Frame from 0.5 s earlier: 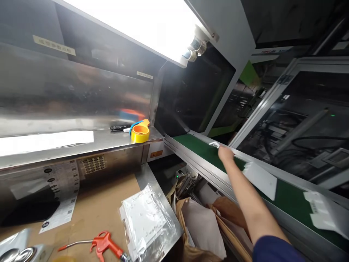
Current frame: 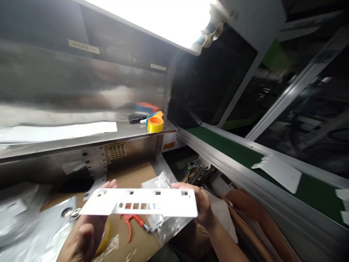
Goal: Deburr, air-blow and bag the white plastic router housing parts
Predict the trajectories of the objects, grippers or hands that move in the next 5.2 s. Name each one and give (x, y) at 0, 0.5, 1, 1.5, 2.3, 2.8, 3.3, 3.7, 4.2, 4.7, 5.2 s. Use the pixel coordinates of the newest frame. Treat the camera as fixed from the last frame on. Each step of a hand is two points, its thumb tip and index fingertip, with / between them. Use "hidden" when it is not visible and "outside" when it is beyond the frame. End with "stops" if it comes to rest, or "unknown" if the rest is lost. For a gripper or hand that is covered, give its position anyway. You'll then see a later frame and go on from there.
white plastic router housing: (140, 202) (56, 256) (66, 256) outside outside outside outside outside outside outside outside
small white wiping pad: (87, 244) (87, 244) (87, 244) (87, 244) (87, 244) (87, 244) (87, 244) outside hidden (76, 187) (84, 208)
left hand: (84, 219)/(103, 188) outside outside outside unknown
right hand: (184, 201)/(181, 187) (134, 212)/(128, 202) (128, 213)/(122, 203) (134, 218)/(128, 213) (140, 212)/(138, 197) (137, 209)/(129, 201) (103, 219)/(105, 212) (73, 235)/(75, 231) outside (79, 188)/(84, 179) (85, 216)/(86, 205)

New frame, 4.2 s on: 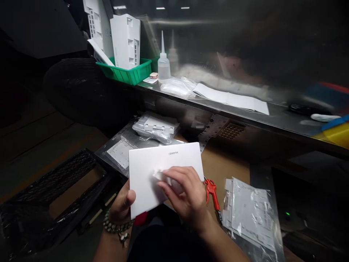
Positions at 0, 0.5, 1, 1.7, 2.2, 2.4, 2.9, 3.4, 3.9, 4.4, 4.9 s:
white plastic router housing: (164, 177) (169, 182) (177, 177) (193, 181) (187, 185) (174, 180) (137, 169) (138, 165) (149, 166) (154, 167) (152, 171)
small white wiping pad: (159, 175) (233, 151) (231, 172) (241, 175) (238, 198) (219, 183) (189, 155) (187, 151) (172, 166) (134, 205) (205, 176)
left hand: (124, 188)/(145, 164) (118, 190)/(144, 167) (155, 172)/(155, 166) (167, 188)/(169, 183) (143, 166)/(161, 157) (142, 178)/(156, 159) (114, 177)/(125, 156) (115, 171)/(130, 150) (135, 176)/(130, 147) (140, 178)/(134, 149) (121, 182)/(132, 151)
right hand: (166, 183)/(165, 171) (233, 153)/(233, 146) (229, 179)/(227, 168) (244, 179)/(235, 170) (244, 201)/(233, 189) (222, 179)/(210, 176) (189, 154)/(192, 153) (188, 150)/(189, 151) (140, 204)/(133, 201) (146, 209)/(136, 206) (210, 178)/(207, 175)

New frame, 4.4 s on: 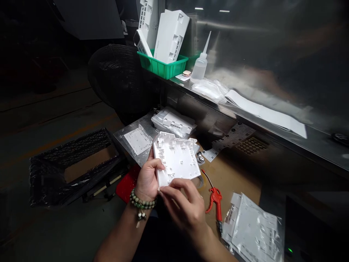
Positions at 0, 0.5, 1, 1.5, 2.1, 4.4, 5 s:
white plastic router housing: (177, 160) (173, 163) (175, 169) (176, 186) (176, 184) (100, 201) (111, 198)
red air blow gun: (216, 200) (216, 200) (216, 200) (216, 200) (216, 200) (222, 206) (167, 232)
small white wiping pad: (160, 189) (220, 182) (229, 175) (227, 156) (199, 164) (197, 180) (197, 180)
left hand: (165, 167)/(159, 138) (147, 166)/(158, 140) (147, 171)/(164, 143) (144, 192)/(155, 153) (167, 194)/(168, 158) (101, 209)/(101, 203) (105, 213)/(106, 207)
right hand: (168, 196)/(161, 190) (230, 186)/(227, 182) (237, 178)/(234, 175) (239, 161)/(236, 158) (208, 168)/(207, 164) (216, 210)/(211, 210) (161, 241)/(168, 239)

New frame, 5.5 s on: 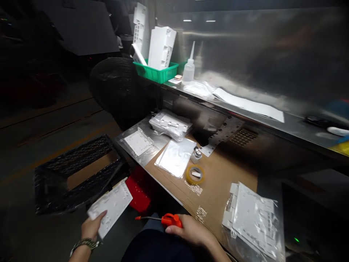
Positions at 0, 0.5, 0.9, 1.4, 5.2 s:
white plastic router housing: (111, 208) (125, 185) (173, 184) (210, 197) hidden
red air blow gun: (171, 221) (216, 194) (216, 185) stops
left hand: (108, 210)/(108, 211) (121, 184)/(120, 183) (166, 172)/(166, 174) (170, 170)/(170, 167) unknown
right hand: (167, 230)/(175, 228) (212, 186)/(203, 193) (212, 183)/(211, 184) (231, 215)/(229, 211) unknown

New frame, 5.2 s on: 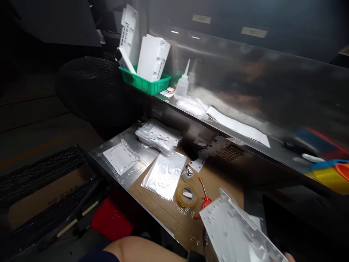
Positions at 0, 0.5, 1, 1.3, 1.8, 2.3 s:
white router housing in clear bag: (122, 157) (122, 157) (127, 157) (157, 165) (201, 193) outside
white plastic router housing: hidden (76, 191) outside (79, 165) (111, 169) (163, 175)
clear plastic bag: hidden (84, 192) outside (86, 166) (116, 169) (164, 175)

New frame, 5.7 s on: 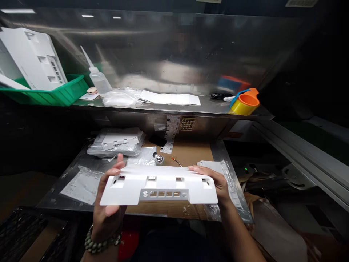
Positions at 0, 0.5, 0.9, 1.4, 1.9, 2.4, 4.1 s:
white plastic router housing: (159, 188) (134, 202) (126, 192) (131, 191) stops
small white wiping pad: hidden hidden (163, 178) (163, 190) (193, 198) hidden (204, 187)
left hand: (114, 207)/(119, 173) (110, 214)/(112, 201) (111, 204)/(112, 194) (157, 199)/(157, 181) (186, 199)/(189, 200) (206, 206)/(210, 206) (204, 188)/(196, 183)
right hand: (200, 179)/(195, 171) (168, 193)/(162, 189) (160, 178)/(161, 173) (166, 195)/(168, 190) (194, 202)/(191, 196) (219, 208)/(218, 209) (249, 185)/(251, 186)

